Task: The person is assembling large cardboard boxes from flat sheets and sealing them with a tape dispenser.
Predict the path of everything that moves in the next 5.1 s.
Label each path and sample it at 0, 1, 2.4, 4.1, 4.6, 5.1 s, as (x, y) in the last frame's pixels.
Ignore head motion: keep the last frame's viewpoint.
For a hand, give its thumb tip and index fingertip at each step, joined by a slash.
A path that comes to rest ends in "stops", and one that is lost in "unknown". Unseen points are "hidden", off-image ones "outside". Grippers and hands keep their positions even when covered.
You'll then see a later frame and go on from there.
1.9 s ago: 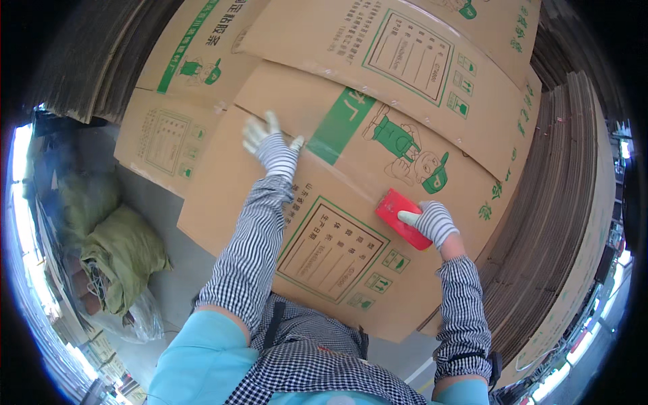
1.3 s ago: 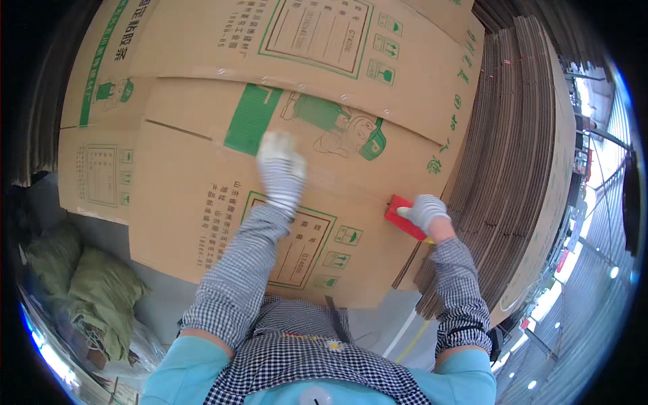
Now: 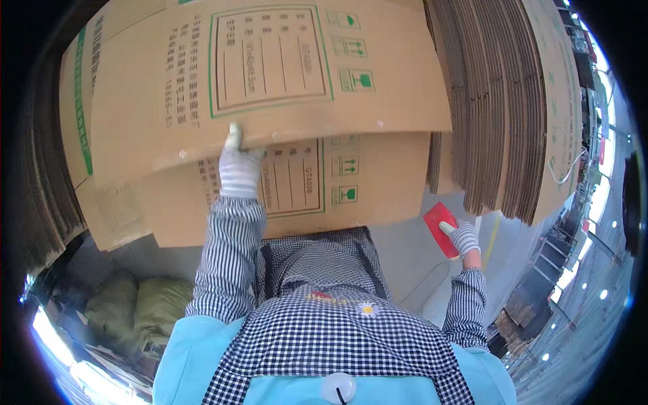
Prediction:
red tape dispenser: (442, 228) (486, 198) (363, 83) (395, 193) (316, 121) (285, 112)
flattened green-printed cardboard boxes: (273, 91) outside (184, 21) outside (178, 8) (174, 9)
left hand: (234, 124)/(240, 117) (368, 94)/(361, 104) (150, 140)/(168, 146) (269, 150)/(280, 166) (193, 144)/(219, 136) (190, 145)/(211, 144)
right hand: (442, 225)/(453, 228) (491, 201)/(495, 212) (355, 84)/(346, 91) (383, 198)/(395, 202) (307, 120)/(324, 126) (268, 121)/(285, 124)

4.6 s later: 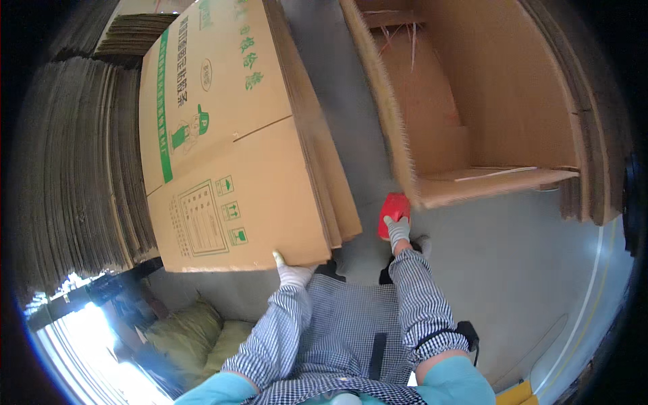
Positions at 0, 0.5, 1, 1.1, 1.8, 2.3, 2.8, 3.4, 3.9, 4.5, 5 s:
red tape dispenser: (394, 214) (365, 206) (381, 239) (402, 263) (544, 334) (566, 310) (605, 279) (597, 300) (561, 287) (572, 270) (590, 236)
flattened green-printed cardboard boxes: (228, 132) (219, 141) (219, 260) stops
flattened green-printed cardboard boxes: hidden hidden hidden hidden hidden (511, 20) (500, 95) (495, 123) stops
left hand: (274, 252)/(298, 241) (271, 256)/(292, 249) (303, 278)/(318, 278) (341, 293)/(350, 291) unknown
right hand: (383, 216)/(403, 217) (348, 216)/(364, 217) (376, 251)/(394, 248) (402, 278)/(420, 271) (553, 340)/(550, 332) (568, 311)/(564, 310) (611, 283)/(605, 274) unknown

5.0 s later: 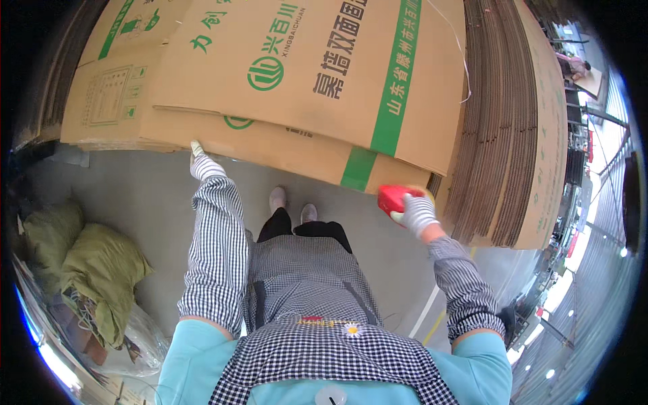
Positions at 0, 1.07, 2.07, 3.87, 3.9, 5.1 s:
red tape dispenser: (401, 201) (361, 122) (361, 122) (307, 159) (314, 164) (391, 118)
flattened green-printed cardboard boxes: (314, 71) (314, 71) (315, 43) (307, 30) stops
white plastic strap: (458, 46) (442, 32) (431, 163) stops
left hand: (192, 141)/(198, 144) (334, 180)/(341, 179) (275, 133)/(268, 138) (199, 120)/(203, 133) (196, 119)/(201, 129) (196, 103)/(175, 113)
right hand: (396, 214)/(406, 208) (452, 95)/(452, 94) (405, 199)/(413, 173) (317, 182)/(335, 163) (328, 189)/(343, 167) (381, 137)/(398, 125)

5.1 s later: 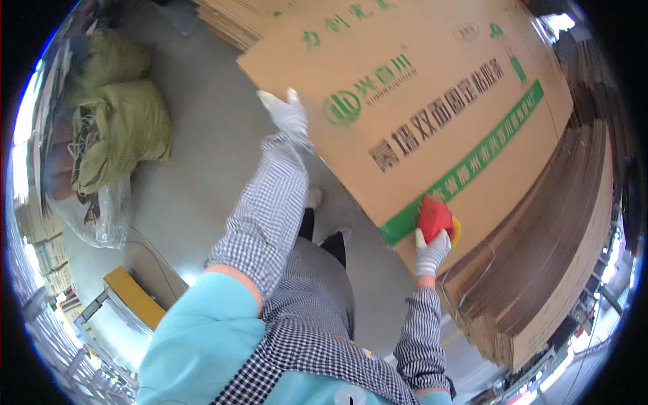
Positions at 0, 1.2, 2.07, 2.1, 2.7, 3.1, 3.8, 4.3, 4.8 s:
red tape dispenser: (437, 222) (426, 287) (408, 341) (410, 341) (412, 344) (402, 392) (367, 376) (342, 362) (336, 368)
flattened green-printed cardboard boxes: (425, 116) (425, 116) (425, 116) (425, 116) (514, 143) (473, 282) (405, 332) (419, 298) (387, 223)
left hand: (297, 100)/(275, 94) (370, 182)/(376, 193) (405, 136)/(405, 143) (405, 133)/(404, 140) (380, 108)/(386, 114) (283, 259)/(302, 254) (243, 324)/(259, 320) (243, 322)/(258, 317) (227, 297)/(241, 296)
right hand: (419, 231)/(439, 231) (436, 307)/(432, 291) (417, 360)/(417, 349) (418, 360)/(419, 349) (420, 361)/(420, 351) (394, 402)/(402, 398) unknown

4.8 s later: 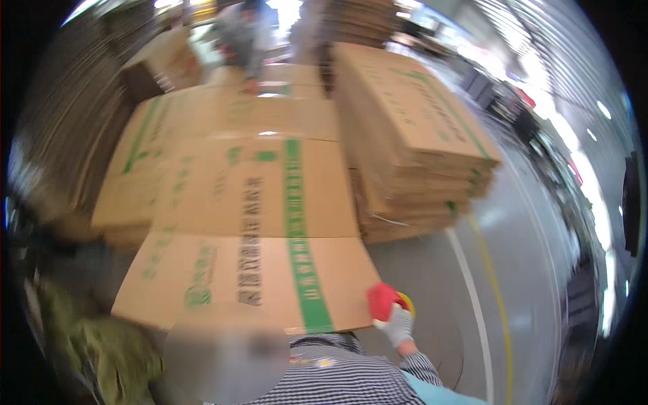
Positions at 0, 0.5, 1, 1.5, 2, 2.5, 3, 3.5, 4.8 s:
red tape dispenser: (388, 303) (377, 256) (377, 266) (378, 302) (366, 307) (385, 282) (331, 211) (277, 165) (313, 141)
flattened green-printed cardboard boxes: (253, 197) (244, 178) (237, 168) (232, 149) (278, 119) (258, 178) (248, 177) stops
left hand: (245, 322)/(258, 321) (230, 260)/(231, 256) (222, 232)/(226, 234) (202, 199)/(197, 202) (247, 196)/(246, 167) (264, 248)/(263, 234) (326, 238)/(324, 225) (248, 150)/(269, 152) (203, 168)/(209, 167)
right hand: (375, 320)/(391, 311) (371, 273)/(382, 258) (371, 283)/(387, 271) (370, 316)/(387, 302) (360, 318)/(369, 307) (382, 286)/(384, 281) (343, 203)/(336, 213) (282, 167)/(283, 163) (306, 159)/(310, 154)

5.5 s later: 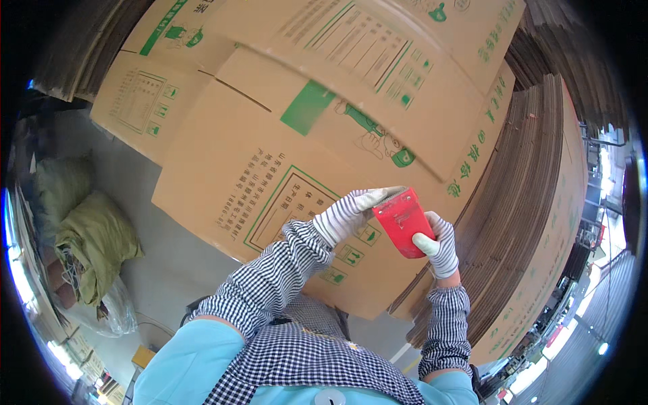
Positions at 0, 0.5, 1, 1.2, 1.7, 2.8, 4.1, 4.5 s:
red tape dispenser: (405, 223) (361, 183) (378, 188) (427, 231) (430, 238) (326, 346) (322, 344) (309, 373)
flattened green-printed cardboard boxes: (339, 142) (339, 142) (339, 142) (339, 142) (339, 142) (329, 120) (188, 55) (231, 49)
left hand: (379, 185)/(405, 191) (293, 123)/(296, 126) (267, 103)/(271, 105) (277, 108)/(287, 110) (313, 94)/(323, 97) (269, 247)/(274, 248) (145, 149)/(154, 149) (150, 147)/(158, 146)
right hand: (415, 235)/(413, 220) (369, 191)/(377, 185) (384, 190)/(390, 191) (421, 222)/(428, 224) (413, 233)/(425, 232) (325, 351)/(330, 345) (323, 339)/(327, 339) (308, 363)/(315, 369)

